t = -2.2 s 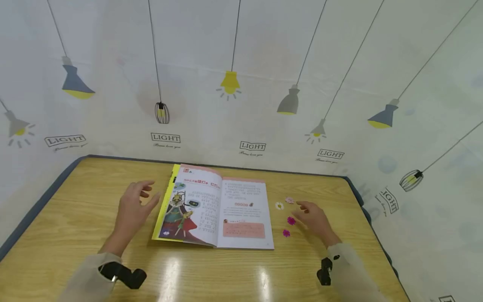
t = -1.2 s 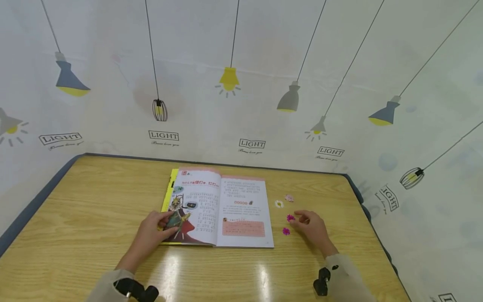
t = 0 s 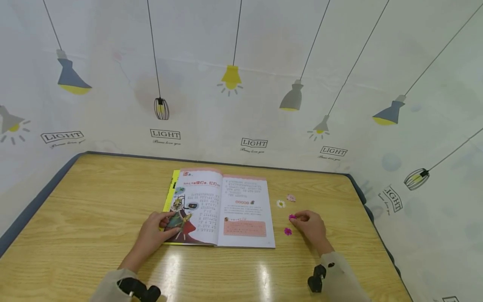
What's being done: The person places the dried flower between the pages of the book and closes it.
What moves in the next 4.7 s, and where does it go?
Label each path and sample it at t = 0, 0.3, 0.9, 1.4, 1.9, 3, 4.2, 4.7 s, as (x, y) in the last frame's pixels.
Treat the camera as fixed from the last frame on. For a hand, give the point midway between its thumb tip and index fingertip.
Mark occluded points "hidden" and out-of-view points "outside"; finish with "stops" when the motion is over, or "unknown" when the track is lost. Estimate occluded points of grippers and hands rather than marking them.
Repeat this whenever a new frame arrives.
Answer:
magenta dried flower: (291, 217) (291, 218) (291, 219) (290, 217) (278, 210) (260, 206) stops
right hand: (292, 215) (291, 216) (292, 214) (290, 211) (279, 206) (261, 202) (268, 201) (278, 207)

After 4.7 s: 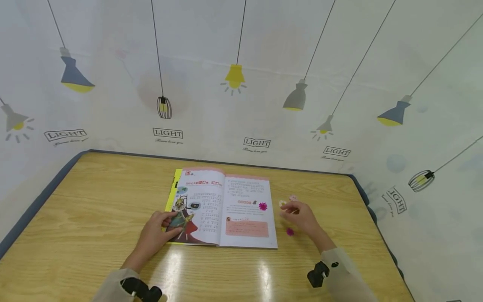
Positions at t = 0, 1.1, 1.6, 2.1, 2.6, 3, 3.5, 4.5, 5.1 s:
right hand: (280, 208) (291, 225) stops

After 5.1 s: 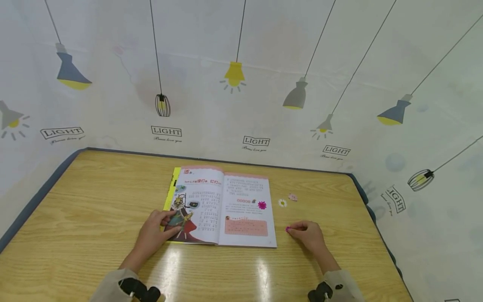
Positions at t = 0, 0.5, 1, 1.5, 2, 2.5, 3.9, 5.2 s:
magenta dried flower: (288, 229) (288, 228) (278, 222) (265, 216) (256, 215) stops
right hand: (288, 226) (288, 224) (279, 219) (265, 213) (257, 212) (257, 212) (279, 208) (283, 200)

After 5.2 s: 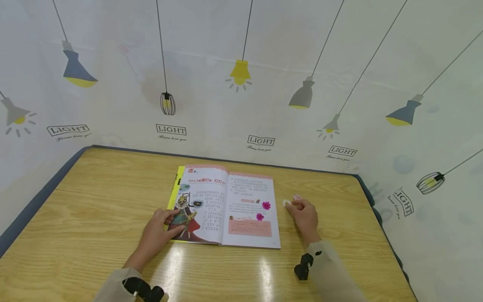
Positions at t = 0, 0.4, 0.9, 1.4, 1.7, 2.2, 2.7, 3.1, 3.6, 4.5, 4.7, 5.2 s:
white dried flower with yellow center: (286, 203) (286, 203) (287, 202) (288, 204) (288, 203) (284, 201) (270, 202) (258, 203) (249, 203) stops
right hand: (288, 201) (287, 201) (287, 201) (287, 202) (289, 201) (284, 201) (270, 200) (258, 201) (249, 201) stops

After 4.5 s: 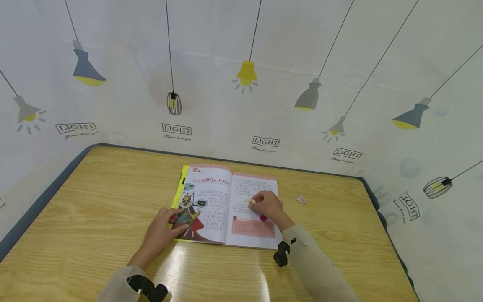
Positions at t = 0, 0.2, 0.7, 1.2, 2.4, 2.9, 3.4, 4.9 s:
right hand: (251, 201) (251, 200) (252, 198) (264, 196) (304, 196) stops

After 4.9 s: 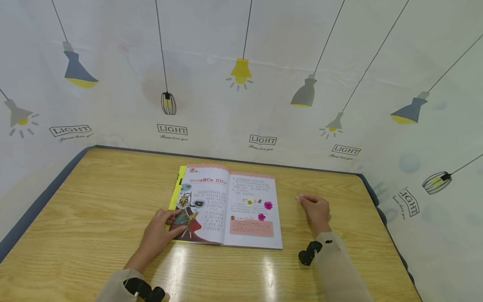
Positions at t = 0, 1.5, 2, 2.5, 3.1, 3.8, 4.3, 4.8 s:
pale pink dried flower: (299, 198) (265, 203) (249, 212) (245, 216) stops
right hand: (299, 194) (266, 200) (251, 209) (248, 212) (247, 211) (247, 208) (255, 207) (268, 212)

